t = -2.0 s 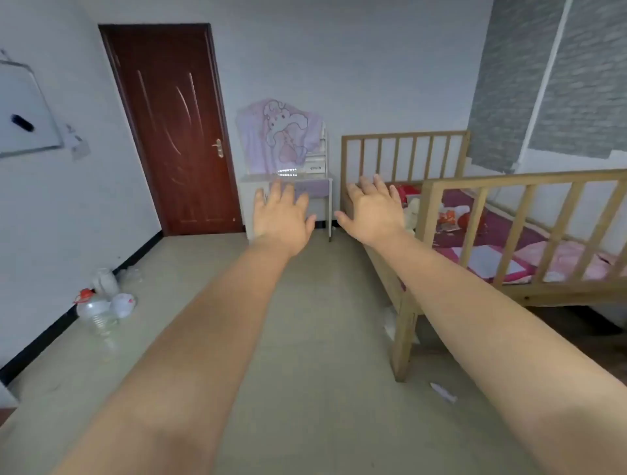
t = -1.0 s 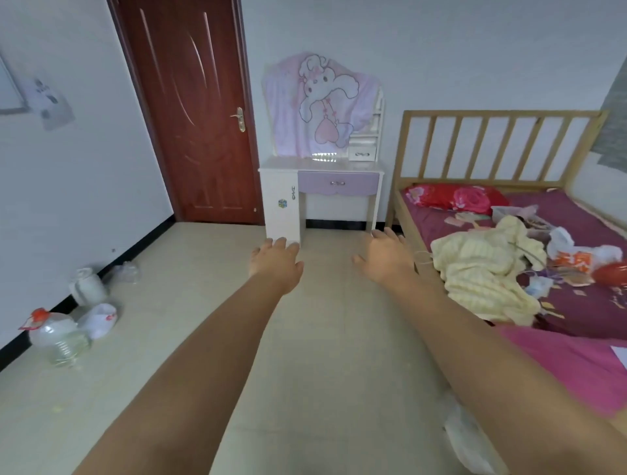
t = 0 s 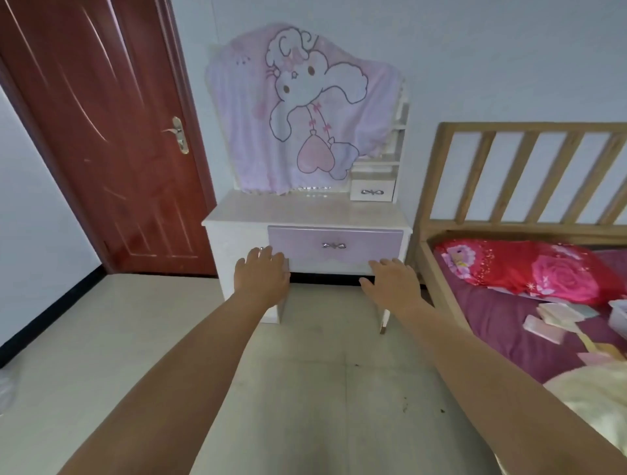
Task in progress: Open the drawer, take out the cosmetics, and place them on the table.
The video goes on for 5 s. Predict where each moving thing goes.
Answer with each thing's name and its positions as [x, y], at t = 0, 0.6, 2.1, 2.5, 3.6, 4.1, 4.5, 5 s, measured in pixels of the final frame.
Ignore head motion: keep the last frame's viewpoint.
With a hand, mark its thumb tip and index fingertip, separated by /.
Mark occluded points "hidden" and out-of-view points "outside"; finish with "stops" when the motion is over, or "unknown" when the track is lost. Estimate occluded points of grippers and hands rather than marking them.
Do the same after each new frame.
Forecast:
wooden vanity drawer with lilac front: [334, 246] [334, 246] [338, 258] [334, 253] [334, 259] stops
small mauve eyeshadow compact: hidden hidden [286, 242] [286, 242] hidden [284, 254] [250, 219] [225, 216]
beige foundation bottle with black cap: hidden hidden [301, 239] [301, 239] [297, 246] [300, 248] [270, 206] [241, 209]
left hand: [285, 267]/[279, 251] [291, 223]/[289, 219] [287, 250]/[287, 251] [287, 254]/[287, 254] [284, 254]/[288, 249] [281, 259]/[283, 253] [251, 227]/[248, 215] [225, 219]/[226, 213]
right hand: [362, 274]/[372, 264] [340, 237]/[346, 238] [325, 270]/[324, 268] [319, 270]/[315, 272] [301, 255]/[303, 250] [303, 256]/[304, 250] [272, 211]/[272, 206] [249, 211]/[236, 213]

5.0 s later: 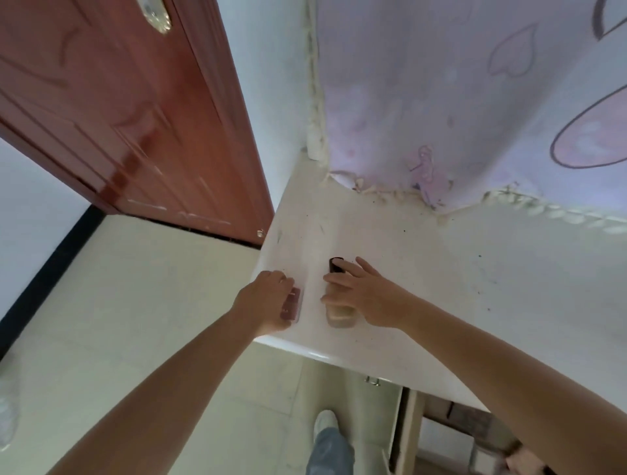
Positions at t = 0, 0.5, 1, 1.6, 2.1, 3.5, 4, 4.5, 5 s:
rectangular mirrored silver case: [444, 444] [444, 444] [437, 444] [434, 446] [474, 428] [385, 324] stops
peach cosmetic tube: [524, 460] [524, 460] [544, 456] [517, 456] [522, 444] [456, 339] stops
nine-shade brown eyeshadow palette: [470, 419] [470, 419] [470, 419] [470, 419] [470, 419] [470, 419] [477, 417] [544, 388] [486, 357]
small round white jar: outside outside outside outside outside outside outside [607, 391] [541, 368]
left hand: [292, 313]/[293, 278] [379, 390]/[387, 381] [450, 457]/[467, 422] [437, 464]/[455, 428] [481, 457]/[463, 421] [478, 461]/[459, 426] [492, 438]/[463, 395] [566, 409]/[525, 370] [506, 371]/[471, 340]
right hand: [361, 295]/[322, 293] [440, 344]/[423, 325] outside/[546, 465] outside/[544, 466] [522, 468]/[520, 409] outside/[523, 474] outside/[525, 462] [593, 424]/[610, 391] [542, 388]/[540, 358]

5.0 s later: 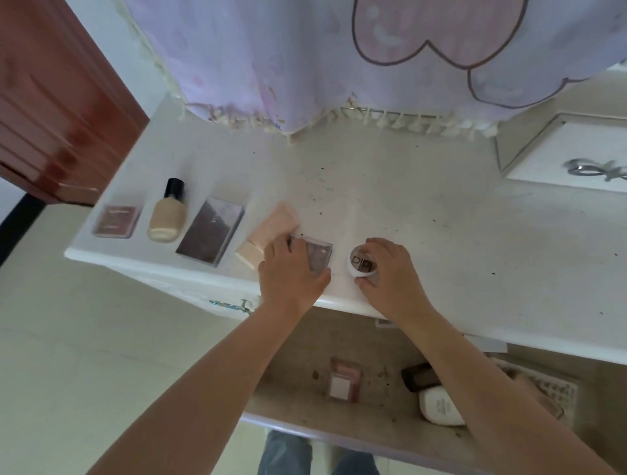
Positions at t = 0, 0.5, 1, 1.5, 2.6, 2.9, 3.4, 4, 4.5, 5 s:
rectangular mirrored silver case: [211, 231] [211, 231] [213, 223] [215, 228] [227, 232] stops
small clear square compact with white powder: [341, 388] [341, 388] [341, 388] [341, 388] [341, 388] [352, 380] [364, 362] [407, 271] [402, 269] [402, 269]
long brown and black UNNY box: [421, 376] [421, 376] [421, 376] [421, 376] [421, 376] [449, 379] [441, 365] [457, 279] [451, 271] [451, 271]
small pink blush compact: [347, 372] [347, 372] [347, 372] [347, 372] [347, 372] [347, 372] [347, 372] [347, 372] [386, 373] [442, 373]
white oval bottle with silver cap: [442, 405] [442, 405] [442, 405] [442, 405] [442, 405] [442, 405] [442, 405] [442, 405] [446, 405] [526, 392]
left hand: [327, 265]/[300, 242] [276, 245]/[275, 229] [217, 256]/[216, 233] [201, 271]/[217, 259] [330, 385]/[328, 363] [358, 383]/[332, 358] [379, 368]/[360, 330] [421, 278]/[392, 261] [354, 386]/[349, 365] [438, 367]/[436, 342]
right hand: [361, 279]/[361, 252] [353, 283]/[354, 256] [292, 276]/[297, 252] [262, 269]/[275, 261] [411, 407]/[415, 405] [438, 419]/[434, 379] [438, 394]/[434, 373] [468, 238]/[457, 255] [437, 412]/[437, 378] [507, 385]/[516, 353]

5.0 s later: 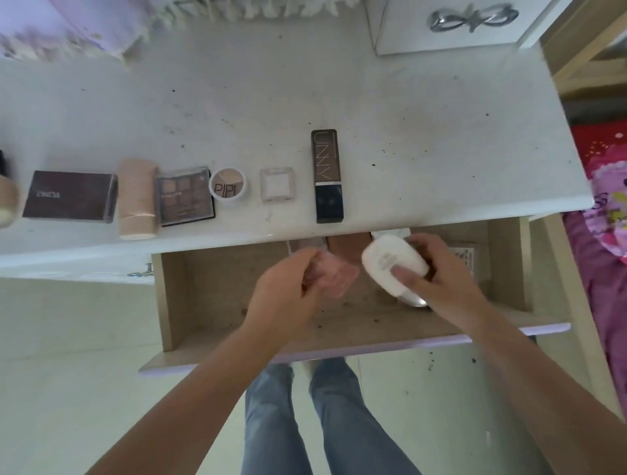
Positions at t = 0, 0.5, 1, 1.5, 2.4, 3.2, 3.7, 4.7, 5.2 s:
small pink blush compact: [333, 274] [385, 170] [383, 171] [371, 173] stops
white oval bottle with silver cap: [396, 268] [455, 158] [429, 157] stops
clear false eyelash tray: [460, 261] [460, 261] [460, 261] [460, 261] [454, 269] [505, 235] [517, 134] [488, 153] [488, 153]
tan square makeup palette: [430, 278] [430, 278] [430, 278] [430, 278] [513, 276] [618, 179] [564, 162] [552, 159] [552, 159]
clear palette with pale shades: [307, 245] [307, 245] [307, 245] [307, 245] [307, 245] [307, 245] [307, 245] [307, 245] [309, 260]
square compact with mirrored lid: [391, 234] [391, 234] [391, 234] [391, 234] [391, 234] [391, 234] [391, 234] [391, 234] [385, 260]
left hand: [324, 270]/[323, 248] [367, 171]/[363, 145] [366, 163]/[373, 143] [398, 237]/[404, 225] [411, 309]/[416, 271] [484, 303]/[460, 237] [541, 174]/[486, 128] [360, 284]/[351, 261] [314, 287]/[313, 254]
right hand: [388, 267]/[396, 236] [474, 143]/[470, 135] [443, 153]/[443, 155] [462, 226]/[457, 220] [492, 295]/[518, 248] [584, 215]/[615, 142] [559, 198]/[553, 140] [444, 275]/[434, 263] [396, 287]/[383, 253]

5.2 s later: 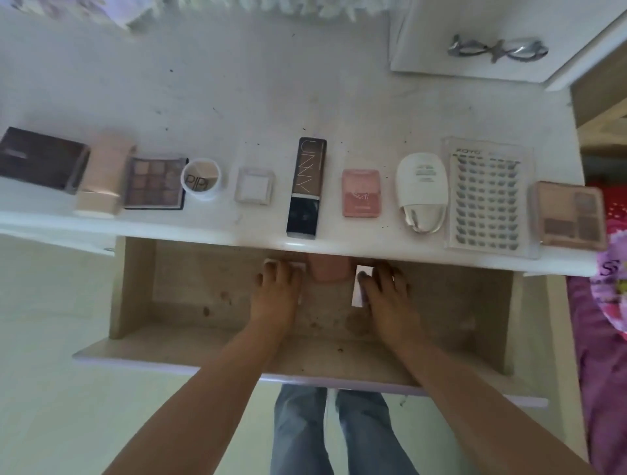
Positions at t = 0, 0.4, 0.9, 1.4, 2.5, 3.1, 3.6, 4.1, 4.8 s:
wooden vanity drawer with lilac front: [313, 328] [313, 328] [313, 328] [313, 328] [297, 310] [312, 307] [322, 301] [324, 260] [232, 276]
clear palette with pale shades: [285, 271] [303, 311] [507, 216] [496, 199] stops
square compact with mirrored lid: [366, 286] [385, 316] [587, 215] [589, 207] stops
rounded dusty pink cushion compact: [330, 267] [330, 267] [330, 267] [330, 267] [372, 190] [359, 194] stops
left hand: [284, 300]/[291, 265] [301, 334]/[302, 296] [511, 237]/[512, 193] [404, 329]/[392, 321] [280, 369]/[257, 344] [263, 370]/[248, 362] [264, 339]/[254, 303] [271, 264]/[235, 208] [181, 304]/[134, 258]
right hand: [372, 317]/[366, 278] [381, 354]/[386, 315] [598, 249]/[580, 191] [513, 286]/[495, 270] [368, 231]/[378, 155] [372, 408]/[368, 357] [383, 354]/[398, 302] [387, 273]/[416, 199] [208, 279]/[221, 257]

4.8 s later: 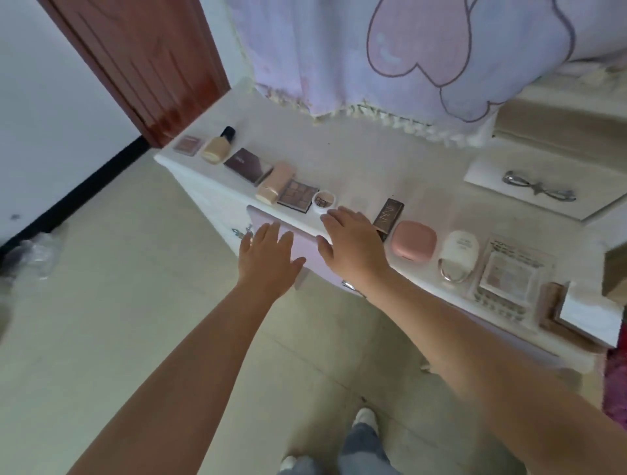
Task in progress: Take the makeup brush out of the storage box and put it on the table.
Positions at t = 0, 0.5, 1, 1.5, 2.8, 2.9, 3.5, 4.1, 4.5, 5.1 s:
left hand: [302, 248]/[290, 220] outside unknown
right hand: [323, 237]/[329, 234] outside unknown

